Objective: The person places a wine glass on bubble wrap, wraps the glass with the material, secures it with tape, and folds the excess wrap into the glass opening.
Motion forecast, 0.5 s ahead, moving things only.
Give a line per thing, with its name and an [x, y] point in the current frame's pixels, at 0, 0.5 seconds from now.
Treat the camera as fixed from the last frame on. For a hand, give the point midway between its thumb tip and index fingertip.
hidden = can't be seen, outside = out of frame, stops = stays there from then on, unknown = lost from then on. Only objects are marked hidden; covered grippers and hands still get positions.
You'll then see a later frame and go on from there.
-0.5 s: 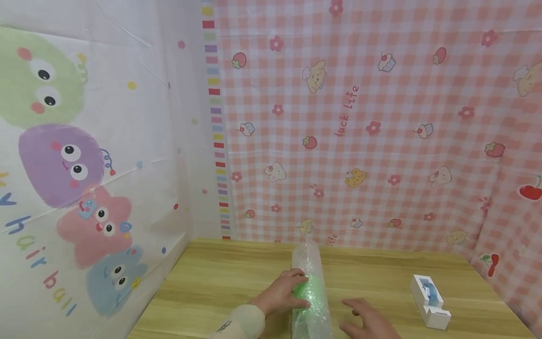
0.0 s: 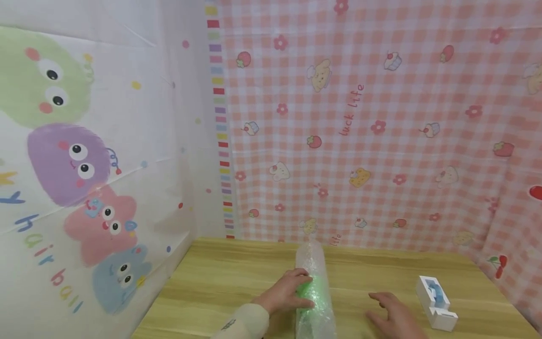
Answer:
right hand: [361, 298] [382, 295]

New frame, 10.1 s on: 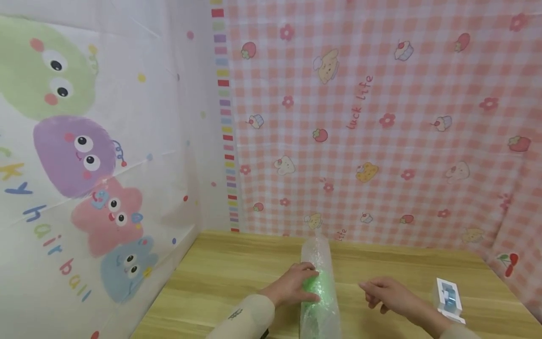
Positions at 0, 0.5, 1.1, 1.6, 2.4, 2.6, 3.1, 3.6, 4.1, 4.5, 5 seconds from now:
piece of clear tape: [362, 285] [339, 280] [323, 279] [318, 277] hidden hidden hidden hidden hidden hidden hidden
left hand: [316, 281] [318, 281] [321, 282] [321, 283] [320, 282] [320, 282] [318, 282] [318, 277] [317, 275] [307, 269] [307, 274]
right hand: [360, 285] [339, 280] [326, 279] [321, 278] [323, 282] [324, 284] [327, 288] [330, 295] unknown

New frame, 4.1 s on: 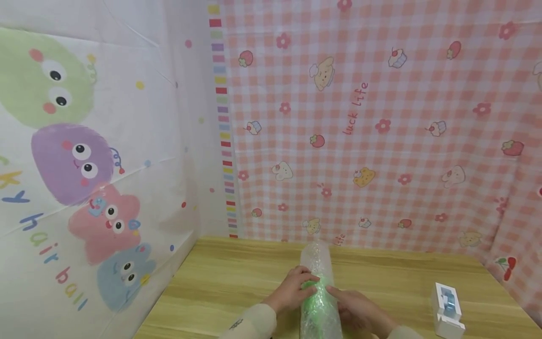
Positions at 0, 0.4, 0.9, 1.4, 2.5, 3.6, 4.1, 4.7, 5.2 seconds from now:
green wine glass in bubble wrap: [319, 297] [318, 295] [317, 295] [316, 280] [316, 270] [314, 275] [314, 278] [313, 281] [315, 282]
left hand: [315, 280] [305, 274] [306, 280] [304, 261] [301, 250] [307, 244] [305, 240] [308, 245] [310, 244]

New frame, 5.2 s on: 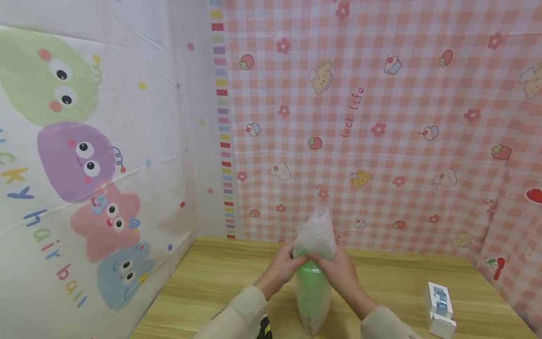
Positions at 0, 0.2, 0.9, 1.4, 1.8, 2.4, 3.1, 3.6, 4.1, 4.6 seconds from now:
right hand: [310, 243] [310, 244] [310, 249] [313, 252] [314, 248] [315, 254] [315, 255] [317, 240] [316, 247] [316, 249]

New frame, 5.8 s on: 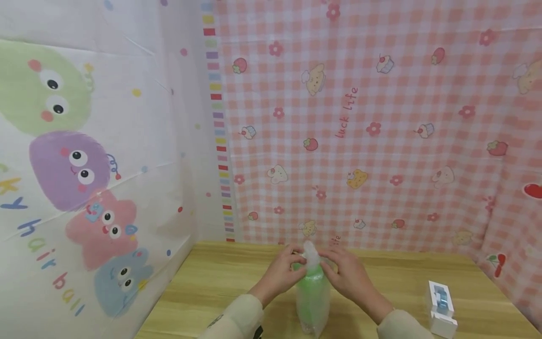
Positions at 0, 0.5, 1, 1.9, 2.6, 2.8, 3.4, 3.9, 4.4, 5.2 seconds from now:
left hand: [303, 263] [304, 251] [305, 260] [305, 258] [302, 259] [302, 264] [307, 258] [304, 260] [303, 262] [303, 265]
right hand: [314, 254] [313, 254] [313, 258] [310, 258] [312, 252] [310, 259] [314, 260] [315, 262] [316, 265] [318, 268]

